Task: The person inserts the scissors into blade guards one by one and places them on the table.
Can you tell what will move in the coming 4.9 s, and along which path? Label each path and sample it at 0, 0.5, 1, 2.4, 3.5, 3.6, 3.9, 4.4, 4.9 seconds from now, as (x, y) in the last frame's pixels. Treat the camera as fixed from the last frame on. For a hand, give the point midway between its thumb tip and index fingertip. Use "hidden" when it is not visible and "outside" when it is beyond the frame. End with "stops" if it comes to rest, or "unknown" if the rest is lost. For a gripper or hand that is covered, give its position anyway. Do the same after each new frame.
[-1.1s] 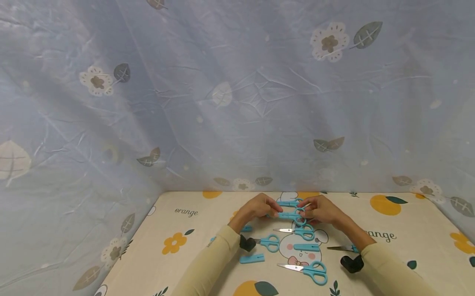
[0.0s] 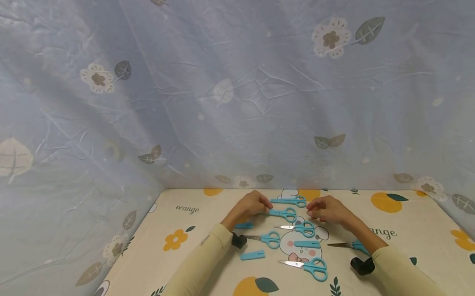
blue blade guard: (243, 226) (243, 226) (243, 226) (243, 226) (245, 228) (245, 228) (244, 229) (247, 230) (255, 232)
left hand: (269, 210) (262, 209) (251, 212) (241, 223) (242, 228) (242, 228) (242, 226) (242, 225) (251, 224)
right hand: (306, 211) (314, 214) (324, 219) (313, 222) (303, 228) (303, 229) (304, 228) (304, 222) (308, 222)

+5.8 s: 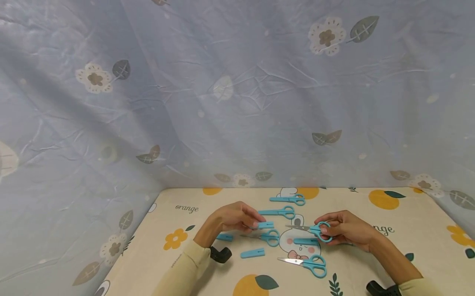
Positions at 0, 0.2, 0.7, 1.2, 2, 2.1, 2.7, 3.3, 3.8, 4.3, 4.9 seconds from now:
blue-handled scissors: (311, 229) (310, 230) (309, 229) (308, 228) (307, 227) (307, 226) (308, 227) (306, 229) (304, 230) (301, 231) (299, 231)
blue blade guard: (264, 225) (266, 225) (270, 226) (272, 226) (275, 226) (275, 225) (273, 225) (274, 227) (276, 229) (278, 231) (280, 231)
left hand: (261, 223) (262, 223) (265, 223) (267, 223) (269, 224) (269, 224) (267, 223) (269, 224) (271, 227) (273, 229) (275, 229)
right hand: (315, 225) (314, 226) (313, 225) (312, 224) (312, 224) (311, 224) (313, 223) (310, 225) (308, 226) (304, 227) (301, 227)

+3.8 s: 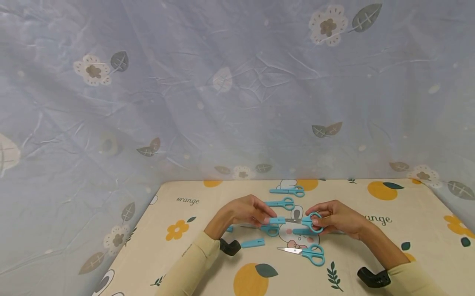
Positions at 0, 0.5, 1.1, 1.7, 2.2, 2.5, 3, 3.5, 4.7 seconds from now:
left hand: (271, 218) (273, 220) (275, 221) (276, 221) (276, 220) (277, 221) stops
right hand: (307, 217) (303, 218) (301, 218) (302, 218) (300, 218) stops

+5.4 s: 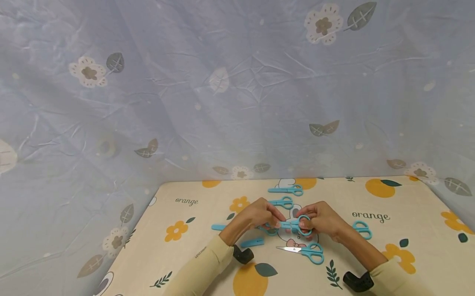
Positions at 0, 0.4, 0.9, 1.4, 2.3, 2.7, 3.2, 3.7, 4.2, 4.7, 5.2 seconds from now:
blue-handled scissors: (293, 224) (293, 223) (295, 219) (303, 212) (321, 211) stops
blue blade guard: (286, 224) (286, 223) (287, 219) (295, 212) (310, 211) stops
left hand: (281, 223) (281, 222) (284, 218) (289, 212) (303, 209) (308, 208) (311, 207) (301, 207) (296, 211) (300, 216) (304, 222)
right hand: (295, 220) (294, 218) (296, 215) (305, 206) (324, 205) (329, 205) (334, 205) (345, 208) (348, 217) (352, 224) (354, 227)

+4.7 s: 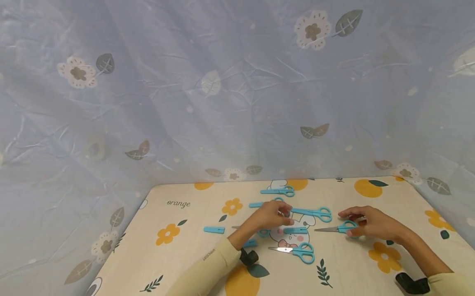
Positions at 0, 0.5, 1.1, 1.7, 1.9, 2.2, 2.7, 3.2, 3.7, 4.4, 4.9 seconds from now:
blue-handled scissors: (340, 229) (340, 229) (338, 229) (339, 231) (339, 231) (340, 231) (339, 232) (336, 229) (330, 226) (318, 226) (312, 226)
blue blade guard: (296, 231) (296, 231) (299, 230) (300, 232) (299, 233) (298, 232) (295, 233) (291, 229) (285, 226) stops
left hand: (292, 216) (295, 222) (298, 229) (299, 233) (296, 233) (294, 232) (290, 232) (287, 230) (280, 226) (275, 223) (276, 223)
right hand: (341, 224) (343, 226) (342, 228) (343, 234) (345, 235) (345, 234) (342, 228) (340, 224) (332, 222) (320, 220) (315, 221)

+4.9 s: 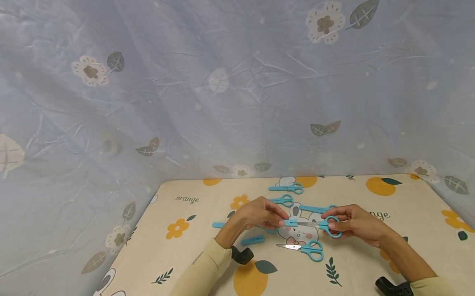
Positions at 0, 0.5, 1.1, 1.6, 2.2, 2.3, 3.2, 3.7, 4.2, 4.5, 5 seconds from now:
blue-handled scissors: (321, 225) (317, 226) (311, 227) (309, 227) (307, 226) (306, 226) (304, 225) stops
right hand: (324, 220) (321, 220) (314, 221) (312, 221) (308, 221) (308, 220) (305, 220) stops

